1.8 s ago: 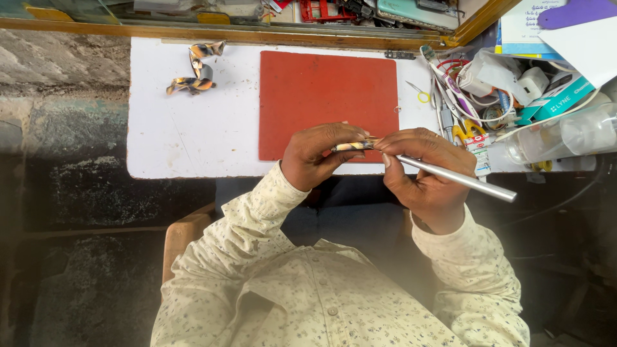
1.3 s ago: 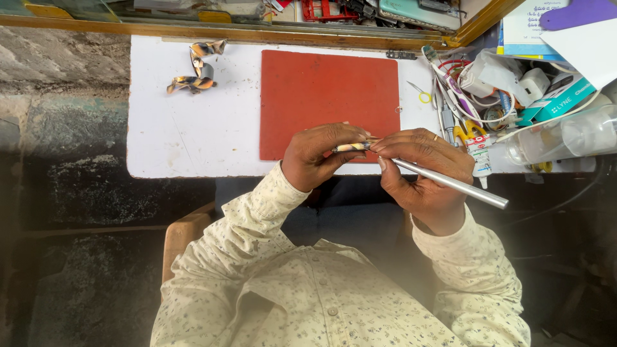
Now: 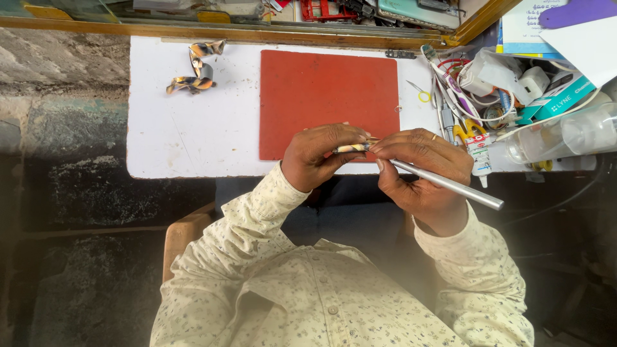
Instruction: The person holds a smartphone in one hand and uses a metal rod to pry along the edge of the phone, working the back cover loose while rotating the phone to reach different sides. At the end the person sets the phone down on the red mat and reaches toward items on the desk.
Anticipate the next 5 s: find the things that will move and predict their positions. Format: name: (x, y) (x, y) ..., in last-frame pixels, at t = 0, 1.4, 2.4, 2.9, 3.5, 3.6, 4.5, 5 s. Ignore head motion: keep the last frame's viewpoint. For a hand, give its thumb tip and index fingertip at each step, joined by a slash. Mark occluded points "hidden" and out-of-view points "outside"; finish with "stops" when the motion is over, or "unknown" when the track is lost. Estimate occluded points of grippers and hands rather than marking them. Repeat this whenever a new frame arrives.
smartphone with patterned skin: (358, 148) (357, 149) (357, 149) (357, 148) (356, 149) (357, 149) (356, 132) (357, 129)
silver metal craft knife: (438, 179) (439, 166) (436, 179) (439, 178) (435, 184) (444, 180) (398, 165) (394, 160)
left hand: (360, 159)/(365, 139) (357, 159)/(363, 138) (359, 159)/(364, 139) (361, 159)/(364, 138) (357, 160)/(362, 139) (358, 160)/(362, 140) (366, 142)/(358, 116) (361, 172)/(365, 89)
right hand: (377, 155)/(380, 148) (391, 163)/(374, 157) (382, 155)/(380, 146) (383, 156)/(382, 148) (388, 165)/(376, 159) (392, 167)/(384, 158) (382, 141)/(383, 118) (375, 134)/(374, 111)

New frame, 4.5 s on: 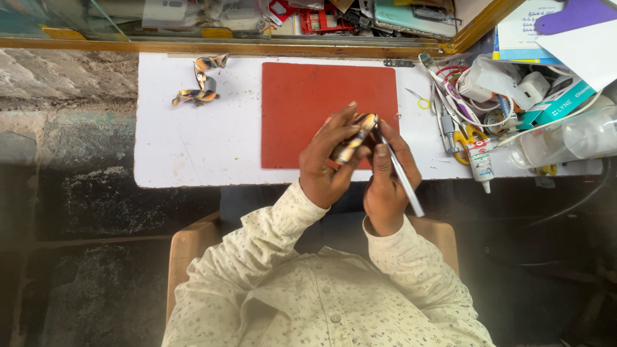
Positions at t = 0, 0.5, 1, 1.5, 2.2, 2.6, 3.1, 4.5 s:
smartphone with patterned skin: (357, 140) (357, 136) (345, 136) (350, 144) (352, 146) (353, 147) (354, 147) (351, 140)
silver metal craft knife: (399, 172) (394, 166) (437, 185) (427, 184) (433, 192) (431, 191) (431, 191) (427, 185)
left hand: (366, 149)/(357, 124) (362, 179)/(364, 98) (369, 176)/(348, 105) (371, 174)/(354, 116) (370, 177)/(356, 118) (370, 176)/(357, 119) (371, 176)/(359, 121) (372, 173)/(352, 114)
right hand: (382, 148)/(383, 125) (375, 141)/(374, 118) (392, 158)/(390, 142) (378, 160)/(379, 144) (379, 164)/(381, 153) (376, 161)/(380, 151) (378, 162)/(380, 151) (378, 159)/(380, 146)

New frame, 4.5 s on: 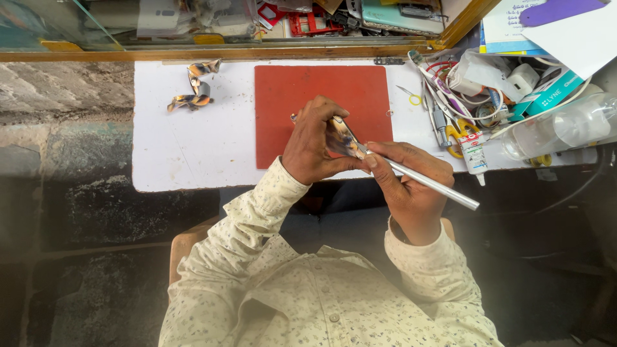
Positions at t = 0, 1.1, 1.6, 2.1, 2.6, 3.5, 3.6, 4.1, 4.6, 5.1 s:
silver metal craft knife: (419, 178) (415, 183) (412, 182) (417, 182) (408, 193) (420, 183) (418, 183) (414, 184) stops
left hand: (367, 171)/(344, 113) (344, 142)/(341, 123) (345, 141)/(341, 123) (348, 143)/(343, 124) (353, 144)/(345, 126) (349, 144)/(342, 125) stops

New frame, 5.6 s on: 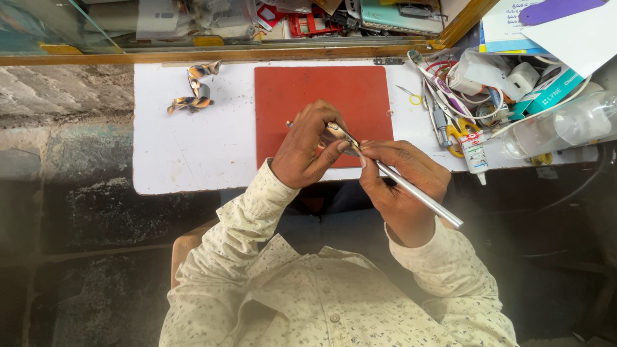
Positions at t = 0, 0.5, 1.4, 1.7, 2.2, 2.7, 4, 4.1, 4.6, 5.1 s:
silver metal craft knife: (411, 188) (410, 191) (387, 206) (412, 190) (421, 170) (427, 141) (395, 111) (394, 112) (384, 115) (380, 117)
right hand: (365, 153)/(367, 146) (365, 156)/(368, 148) (359, 156)/(364, 152) (368, 155)/(370, 147) (371, 147)/(369, 138) (373, 146)/(370, 139) (381, 129)/(372, 127) (379, 129)/(372, 128) (380, 123)/(369, 130) (384, 125)/(369, 132)

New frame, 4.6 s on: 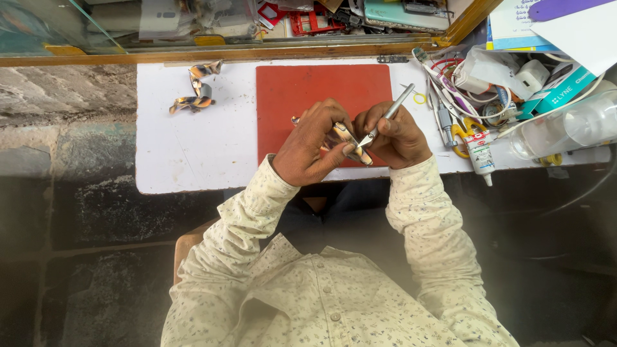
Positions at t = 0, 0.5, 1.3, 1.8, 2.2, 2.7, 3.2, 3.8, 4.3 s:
smartphone with patterned skin: (350, 145) (351, 144) (352, 143) (347, 120) (344, 125) (345, 123) (345, 124) (347, 121) (350, 126)
silver metal craft knife: (388, 115) (383, 116) (381, 121) (437, 126) (398, 155) (390, 156) (404, 149) (416, 174) (416, 173)
left hand: (354, 148)/(348, 127) (354, 149)/(349, 129) (354, 146)/(348, 126) (350, 118)/(340, 105) (357, 128)/(348, 109) (359, 126)/(349, 108) (360, 126)/(348, 110) (343, 120)/(335, 107) (348, 128)/(338, 114)
right hand: (384, 123)/(372, 129) (387, 125)/(372, 131) (388, 125)/(372, 132) (399, 113)/(398, 104) (371, 125)/(375, 121) (367, 117)/(371, 119) (366, 124)/(382, 116) (381, 148)/(386, 131) (373, 144)/(381, 134)

